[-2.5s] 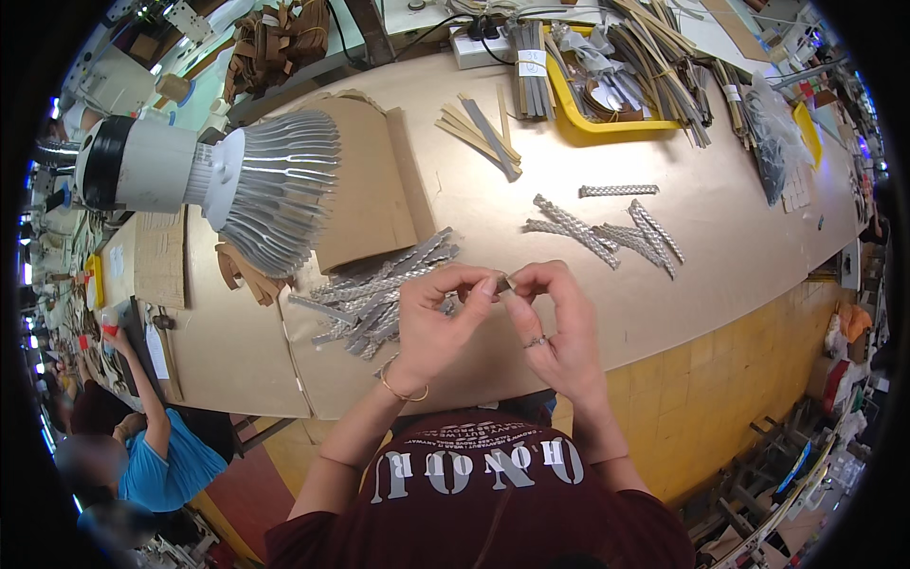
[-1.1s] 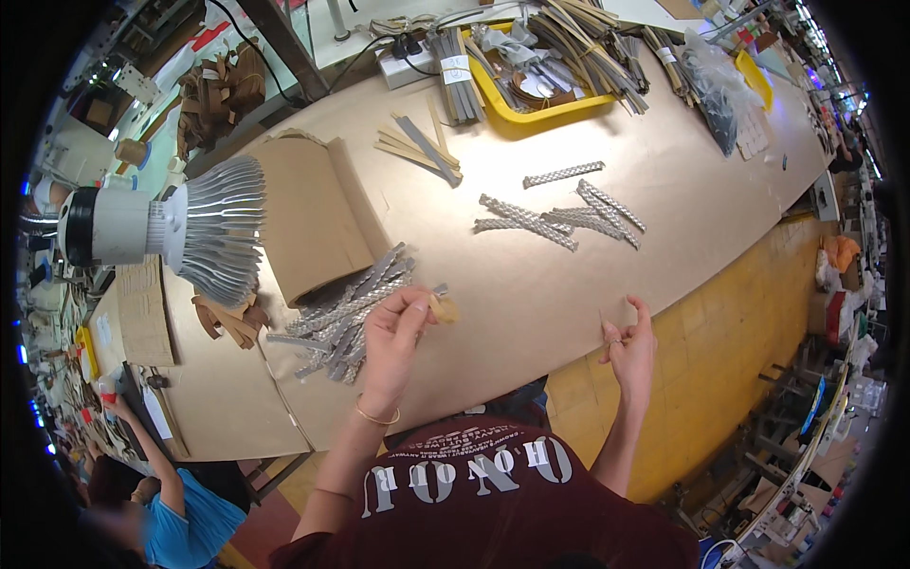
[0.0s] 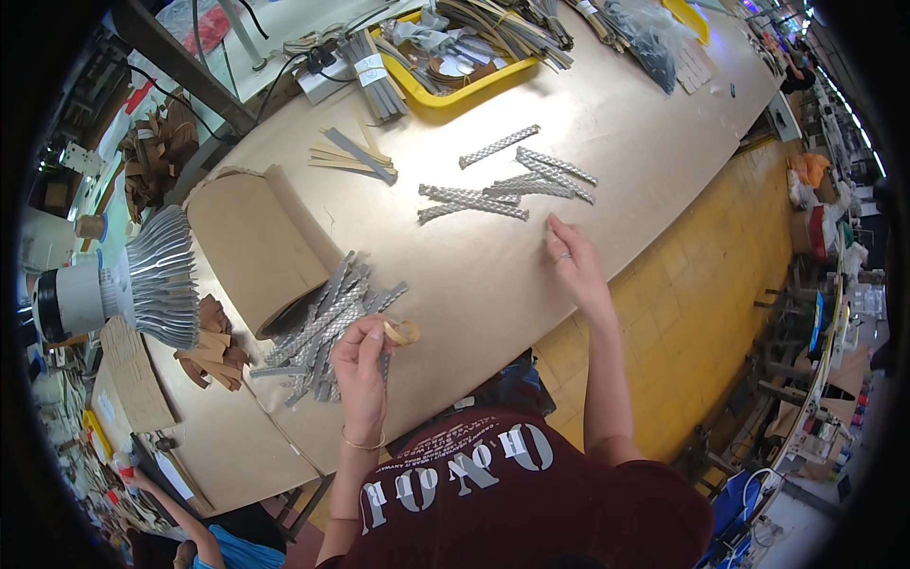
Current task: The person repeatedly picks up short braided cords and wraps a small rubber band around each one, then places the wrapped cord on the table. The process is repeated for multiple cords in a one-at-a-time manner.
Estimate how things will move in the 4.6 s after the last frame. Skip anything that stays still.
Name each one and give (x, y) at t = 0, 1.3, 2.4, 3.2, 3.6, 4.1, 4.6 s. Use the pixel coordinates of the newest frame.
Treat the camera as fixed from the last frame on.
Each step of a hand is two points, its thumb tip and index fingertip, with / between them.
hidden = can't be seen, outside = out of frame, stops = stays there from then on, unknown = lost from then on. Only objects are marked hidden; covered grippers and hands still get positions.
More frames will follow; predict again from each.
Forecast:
gray adhesive strip: (358, 154) (357, 151) (323, 312) (346, 290) (349, 290) (356, 289) (391, 286)
tan backing paper: (404, 333) (442, 305) stops
left hand: (378, 327)/(391, 326) (434, 316)/(422, 319) (348, 274)/(337, 264) (397, 307)/(390, 291) (400, 304)/(390, 286) (402, 304)/(394, 282) (396, 296)/(389, 279)
right hand: (552, 237)/(555, 214) (389, 176)/(395, 159) (427, 262)/(432, 257) (416, 299)/(413, 293) (419, 295)/(414, 291) (415, 293)/(414, 285) (413, 290)/(410, 280)

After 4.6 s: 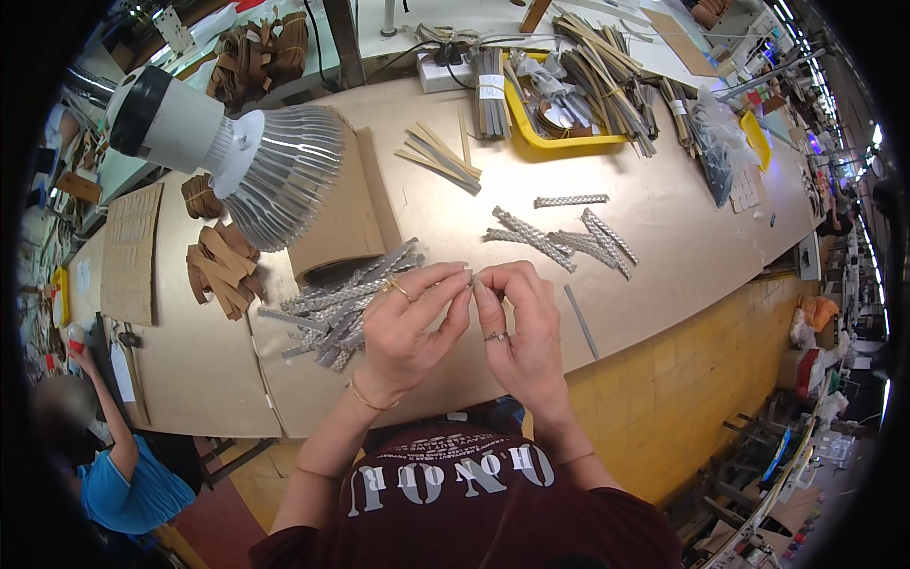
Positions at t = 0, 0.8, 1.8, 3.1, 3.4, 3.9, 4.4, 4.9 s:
gray adhesive strip: (471, 279) (457, 278) (475, 291) (603, 317) (608, 305) (593, 305) (604, 322) (604, 322)
tan backing paper: hidden hidden (530, 293) hidden (489, 292) stops
left hand: (458, 291)/(464, 273) (443, 283)/(446, 268) (470, 383)/(472, 374) (531, 343)/(546, 304) (521, 344)/(532, 304) (474, 362)/(474, 316) (477, 372)/(486, 344) (433, 340)/(434, 318)
right hand: (477, 292)/(479, 282) (469, 292)/(468, 283) (518, 315)/(540, 316) (604, 311)/(604, 310) (602, 309)/(602, 299) (593, 327)/(590, 308) (482, 205)/(490, 195) (482, 177)/(484, 178)

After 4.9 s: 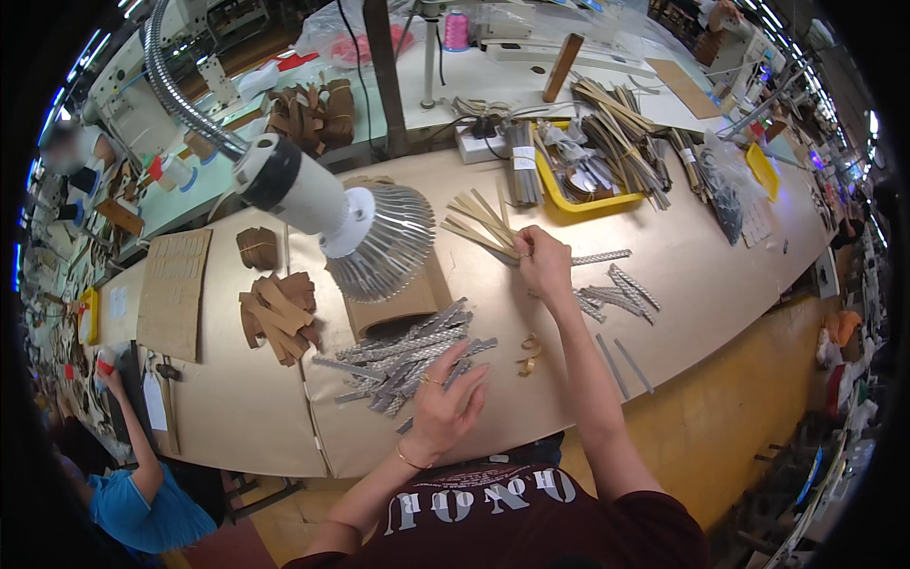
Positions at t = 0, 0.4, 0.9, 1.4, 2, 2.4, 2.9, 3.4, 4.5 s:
gray adhesive strip: (491, 233) (482, 319) (490, 319) (491, 327) (508, 332) (512, 329) (520, 332) (471, 341) (575, 366)
tan backing paper: hidden hidden hidden hidden hidden hidden hidden (510, 360) (550, 354)
left hand: (480, 387)/(482, 367) (458, 322)/(461, 302) (501, 357)/(512, 336) (502, 368)/(518, 346) (502, 368)/(519, 343) (506, 367)/(515, 345) (500, 367)/(512, 345) (444, 330)/(460, 326) (557, 429)/(573, 421)
right hand: (519, 240)/(520, 241) (521, 349)/(520, 352) (522, 374)/(520, 368) (525, 372)/(524, 367) (522, 367)/(526, 366) (516, 371)/(521, 366) (517, 365)/(521, 361) (535, 375)/(535, 372) (585, 359)/(571, 367)

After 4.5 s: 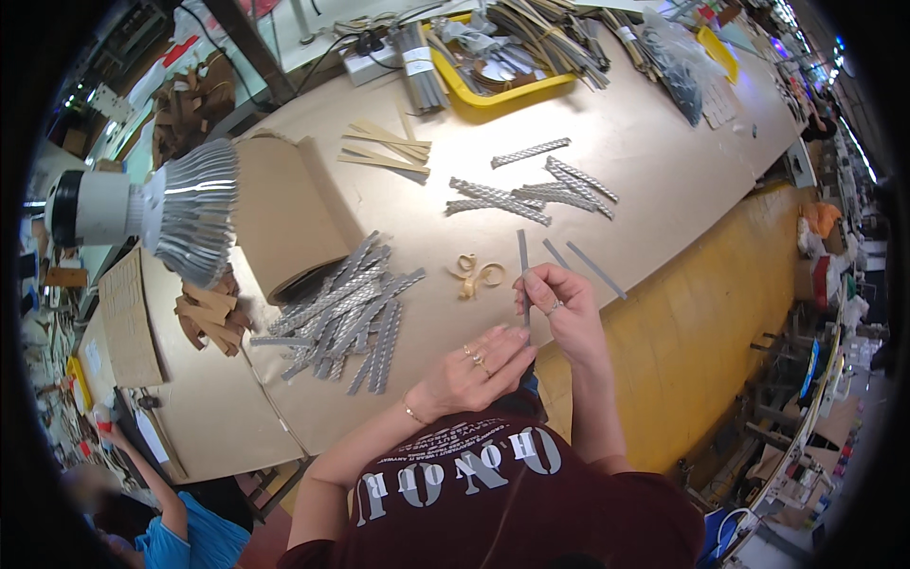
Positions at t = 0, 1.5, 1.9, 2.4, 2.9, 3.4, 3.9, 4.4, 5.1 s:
gray adhesive strip: (560, 260) (560, 260) (560, 260) (614, 276) (622, 294) (621, 307) (618, 299) stops
gray adhesive strip: (596, 269) (608, 258) (605, 260) (604, 256) (624, 286) (623, 300) (632, 297) stops
gray adhesive strip: (525, 283) (572, 273) (572, 273) (572, 273) (572, 273) (572, 273) (572, 273) (576, 279) (584, 278)
right hand: (530, 275)/(517, 287) (609, 245)/(625, 257) (629, 282)/(631, 309) (636, 275)/(632, 300) (644, 311)/(634, 332) (633, 314)/(619, 333) (590, 299)/(586, 326) (590, 302)/(602, 306) (595, 296)/(590, 296)

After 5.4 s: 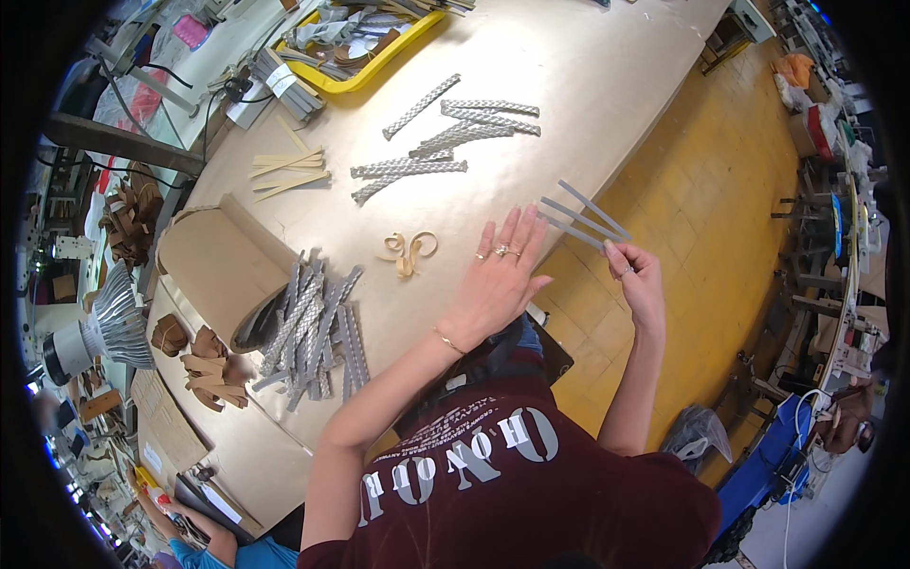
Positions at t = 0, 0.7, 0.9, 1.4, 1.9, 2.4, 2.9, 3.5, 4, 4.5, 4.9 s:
gray adhesive strip: hidden hidden hidden (281, 186) (287, 221) (223, 251) (249, 274) (263, 256) (272, 263) (278, 296) (253, 311)
tan backing paper: hidden hidden hidden hidden hidden hidden hidden hidden hidden (354, 263) (336, 254)
left hand: (546, 280)/(541, 219) (554, 282)/(550, 229) (539, 287)/(530, 247) (414, 341)/(402, 314) (303, 273)/(284, 246) (282, 270)/(269, 255) (301, 297)/(284, 279) (316, 298)/(298, 271) (326, 299)/(309, 270) (270, 309)/(274, 297) (249, 335)/(253, 318)
right hand: (607, 246)/(599, 255) (639, 227)/(647, 233) (528, 169)/(539, 163) (334, 178)/(341, 167) (352, 234)/(361, 232) (337, 247)/(344, 233) (288, 303)/(284, 289) (333, 298)/(321, 283) (333, 285)/(327, 280) (387, 264)/(388, 261) (392, 270)/(398, 260)

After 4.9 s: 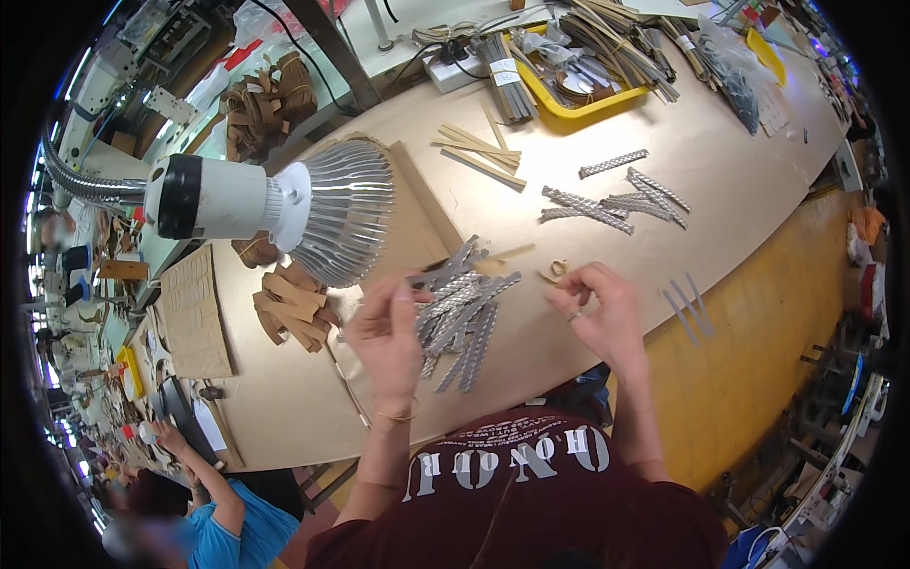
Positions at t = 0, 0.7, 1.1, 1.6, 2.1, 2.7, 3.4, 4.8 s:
gray adhesive strip: (438, 272) (378, 261) (511, 281) (570, 311) (708, 301) stops
gray adhesive strip: hidden hidden hidden hidden hidden hidden (484, 162) (491, 262)
tan backing paper: (509, 253) (526, 266) (535, 274) (529, 278) stops
left hand: (402, 290)/(413, 275) (308, 308)/(322, 292) (448, 322)/(452, 306) (561, 378)/(573, 363) (569, 376)/(588, 355) (566, 374)/(578, 354) (571, 366)/(583, 348) (509, 309)/(510, 295)
right hand: (558, 289)/(563, 283) (543, 271)/(546, 265) (536, 284)/(539, 271) (555, 306)/(550, 300) (692, 290)/(689, 296) (696, 281)/(713, 302) (515, 181)/(523, 180) (536, 325)/(535, 319)

